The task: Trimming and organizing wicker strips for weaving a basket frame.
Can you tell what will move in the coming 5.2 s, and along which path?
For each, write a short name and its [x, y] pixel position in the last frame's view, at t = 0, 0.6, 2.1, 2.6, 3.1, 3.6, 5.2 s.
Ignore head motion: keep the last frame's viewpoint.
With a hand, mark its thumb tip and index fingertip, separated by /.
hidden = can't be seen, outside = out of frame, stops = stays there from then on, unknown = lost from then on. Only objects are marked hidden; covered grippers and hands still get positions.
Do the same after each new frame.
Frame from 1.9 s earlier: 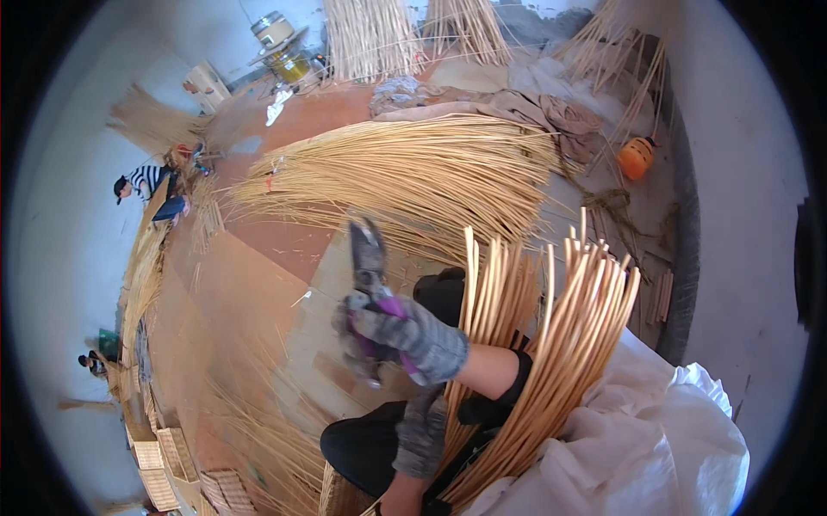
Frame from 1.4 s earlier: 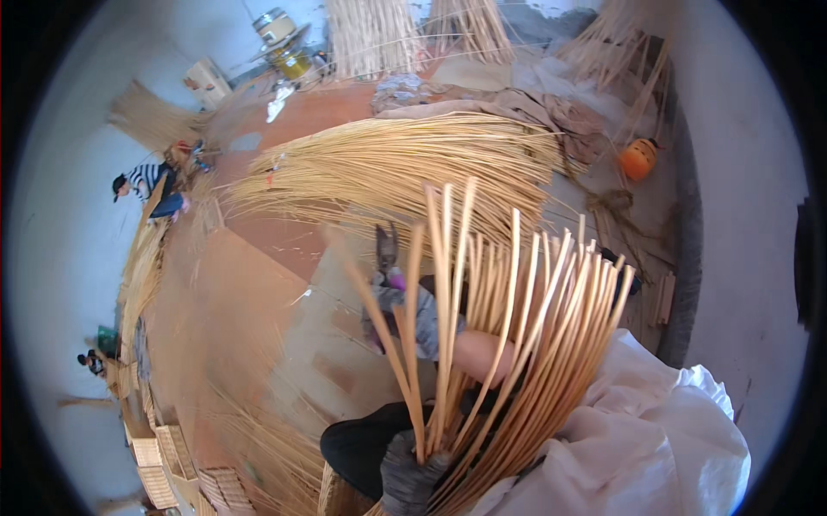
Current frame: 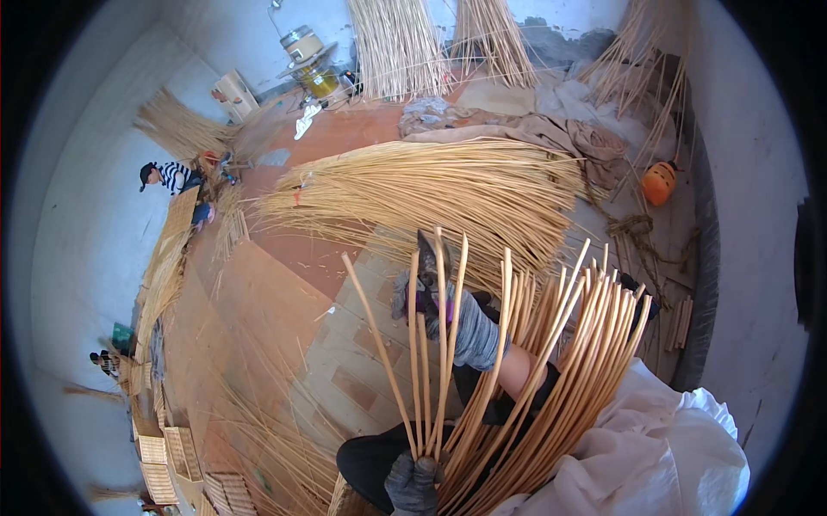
purple-handled pruning shears: [429, 281] [410, 323] [434, 277] [430, 289] [438, 290] [437, 288] [413, 299]
handful of wicker strips: [424, 368] [418, 354] [448, 360] [397, 349] [384, 353] [392, 355] hidden
left hand: [419, 458]/[428, 454] [422, 444]/[427, 457] [436, 454]/[441, 450] [418, 440]/[408, 431] [387, 423]/[397, 412] [396, 431]/[411, 421] [479, 466]/[466, 457]
right hand: [425, 313]/[410, 300] [406, 351]/[396, 340] [438, 288]/[425, 286] [420, 320]/[417, 311] [425, 314]/[419, 300] [427, 314]/[421, 302] [396, 313]/[393, 320]

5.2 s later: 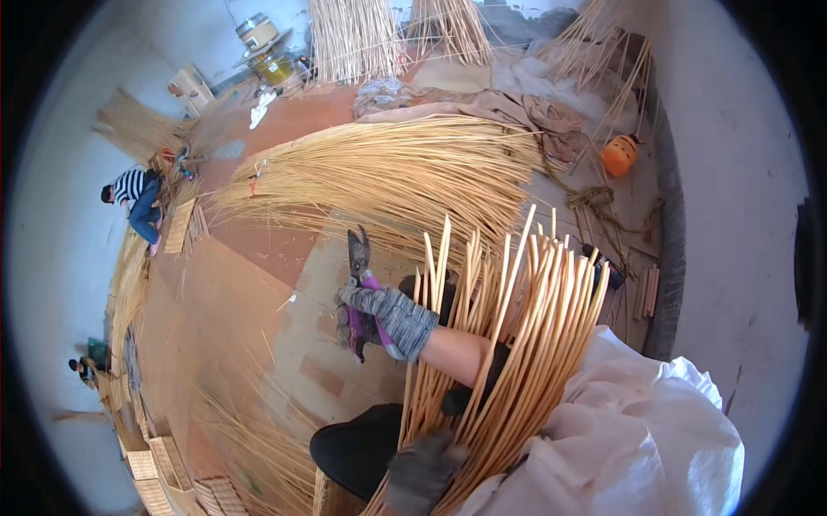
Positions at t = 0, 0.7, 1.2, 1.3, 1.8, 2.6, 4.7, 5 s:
purple-handled pruning shears: [360, 276] [376, 261] [388, 267] [387, 267] [380, 265] [408, 240] [373, 271] [393, 272]
handful of wicker strips: hidden [348, 348] [363, 350] [351, 352] [382, 344] [313, 346] hidden hidden
handful of wicker strips: hidden hidden hidden hidden hidden hidden [391, 353] [414, 357]
left hand: [448, 445]/[435, 437] [370, 445]/[375, 438] [375, 445]/[387, 447] [364, 446]/[376, 447] [386, 445]/[397, 448] [356, 436]/[362, 430] [392, 453]/[406, 456] [396, 455]/[413, 461]
right hand: [344, 292]/[343, 300] [356, 294]/[350, 286] [374, 282]/[365, 275] [370, 283]/[365, 275] [378, 278]/[362, 274] [381, 269]/[368, 266] [377, 296]/[348, 296] [380, 308]/[349, 295]

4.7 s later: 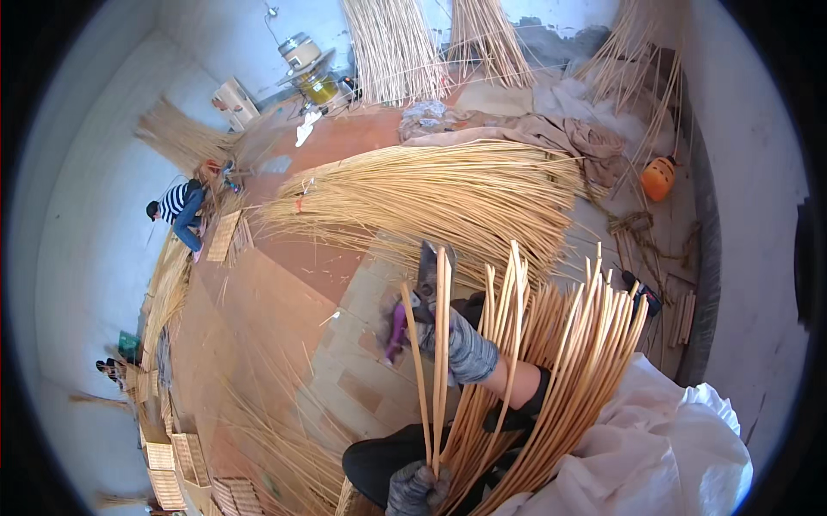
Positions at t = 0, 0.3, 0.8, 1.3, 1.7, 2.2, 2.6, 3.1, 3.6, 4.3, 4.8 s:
purple-handled pruning shears: [425, 297] [444, 298] [412, 340] [415, 301] [420, 316] [437, 317] [404, 356] [428, 310] [407, 341] [427, 308] [436, 301]
handful of wicker strips: [435, 374] [457, 378] [448, 376] hidden hidden hidden hidden hidden hidden hidden hidden
handful of wicker strips: hidden hidden hidden hidden [422, 361] [420, 377] [418, 371] [447, 395] [449, 368] hidden hidden
handful of wicker strips: hidden hidden hidden hidden hidden hidden hidden hidden hidden [408, 371] [431, 384]
left hand: [427, 468]/[440, 471] [432, 469]/[446, 476] [426, 467]/[439, 474] [466, 450]/[451, 435] [457, 454]/[454, 449] [435, 458]/[441, 457] [433, 454]/[446, 457] [432, 470]/[440, 475] [427, 435]/[412, 426] [414, 463]/[422, 466] [426, 473]/[438, 475]
right hand: [428, 320]/[400, 318] [430, 332]/[401, 318] [415, 345]/[395, 339] [397, 330]/[386, 331] [409, 329]/[402, 331] [421, 327]/[414, 327] [405, 385]/[394, 365] [413, 331]/[404, 332] [412, 365]/[395, 360] [413, 333]/[401, 333] [420, 324]/[409, 317]

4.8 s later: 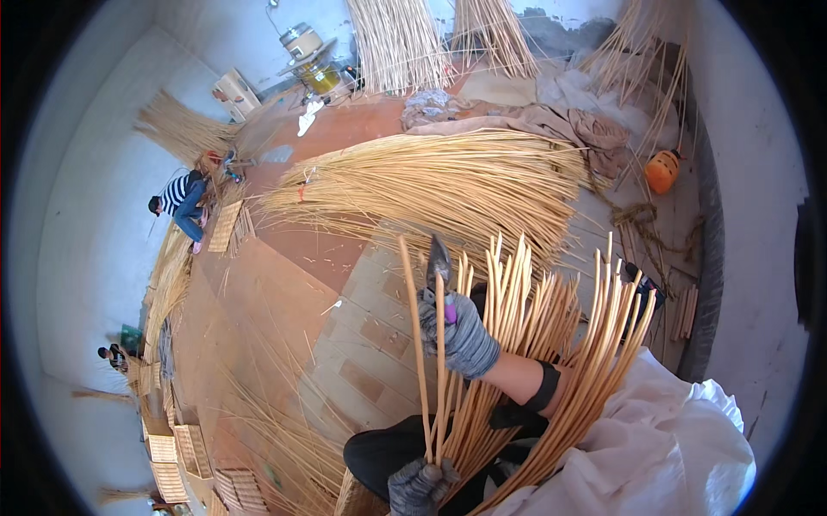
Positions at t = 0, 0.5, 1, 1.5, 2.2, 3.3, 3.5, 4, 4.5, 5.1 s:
purple-handled pruning shears: [439, 289] [451, 282] [420, 294] [425, 302] [447, 302] [423, 300] [422, 305] [421, 291] [436, 290] [430, 312]
handful of wicker strips: [433, 374] [361, 365] hidden hidden hidden hidden hidden hidden hidden hidden
handful of wicker strips: hidden hidden [569, 351] [424, 364] [416, 370] [460, 374] [469, 374] hidden hidden hidden
left hand: [427, 465]/[439, 467] [403, 446]/[409, 444] [530, 453]/[527, 441] [423, 448]/[425, 445] [420, 455]/[420, 454] [435, 468]/[443, 470] [433, 470]/[445, 479] [499, 454]/[488, 438] [425, 453]/[420, 447] [422, 452]/[427, 451]
right hand: [422, 312]/[411, 305] [425, 314]/[417, 315] [405, 306]/[401, 311] [420, 329]/[403, 324] [433, 315]/[424, 309] [414, 329]/[402, 323] [422, 315]/[402, 313] [406, 304]/[388, 312] [416, 316]/[405, 315] [415, 335]/[408, 308]

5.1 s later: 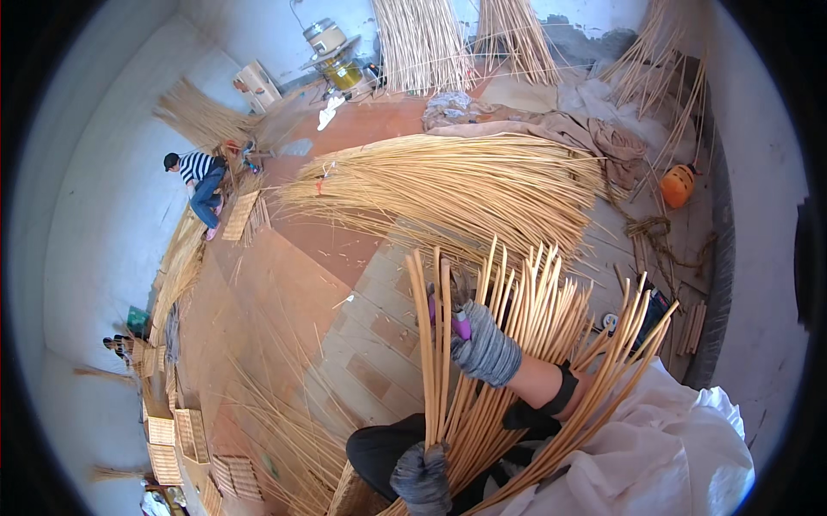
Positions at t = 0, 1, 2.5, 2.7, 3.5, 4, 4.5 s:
purple-handled pruning shears: [448, 307] [429, 327] [447, 290] [439, 293] [450, 298] [448, 305] [463, 292]
handful of wicker strips: hidden hidden [499, 348] [520, 370] [418, 351] [445, 353] [418, 358]
left hand: [429, 446]/[434, 446] [430, 445]/[433, 443] [492, 443]/[484, 436] [476, 451]/[466, 439] [437, 441]/[428, 434] [454, 441]/[449, 440] [432, 447]/[430, 444]
right hand: [433, 329]/[427, 303] [425, 354]/[408, 345] [433, 305]/[430, 308] [426, 316]/[423, 315] [430, 325]/[426, 322] [445, 315]/[426, 309] [437, 312]/[433, 310]

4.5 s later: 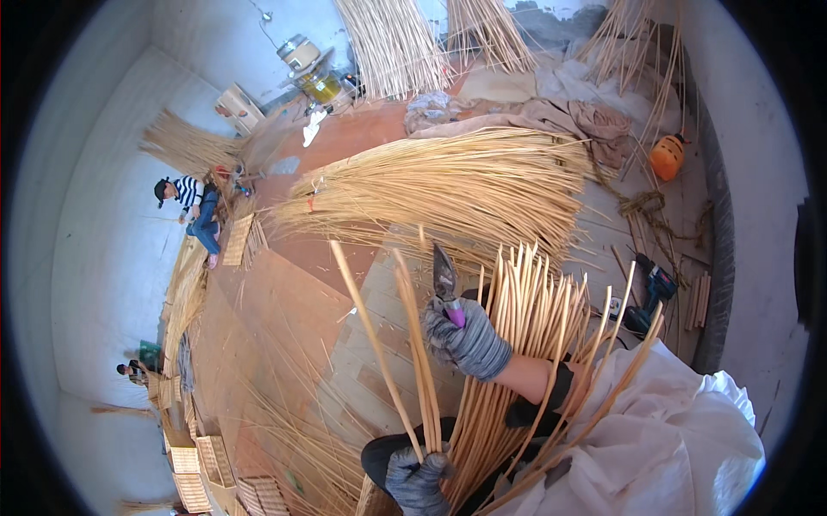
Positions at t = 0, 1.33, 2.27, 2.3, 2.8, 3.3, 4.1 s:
purple-handled pruning shears: [448, 299] [419, 324] [447, 299] [448, 299] [422, 311] [436, 311] [449, 308]
handful of wicker strips: [413, 368] [463, 365] [489, 376] [490, 376] [512, 356] hidden hidden
handful of wicker strips: hidden hidden hidden hidden [582, 371] [502, 362] [462, 367]
left hand: [435, 455]/[435, 450] [461, 448]/[455, 450] [458, 474]/[463, 487] [459, 474]/[463, 487] [483, 424]/[465, 407] [493, 444]/[494, 437] [450, 455]/[446, 455]
right hand: [425, 323]/[421, 320] [421, 344]/[405, 343] [441, 328]/[430, 320] [441, 330]/[430, 321] [430, 334]/[413, 340] [436, 331]/[417, 334] [441, 344]/[422, 319]

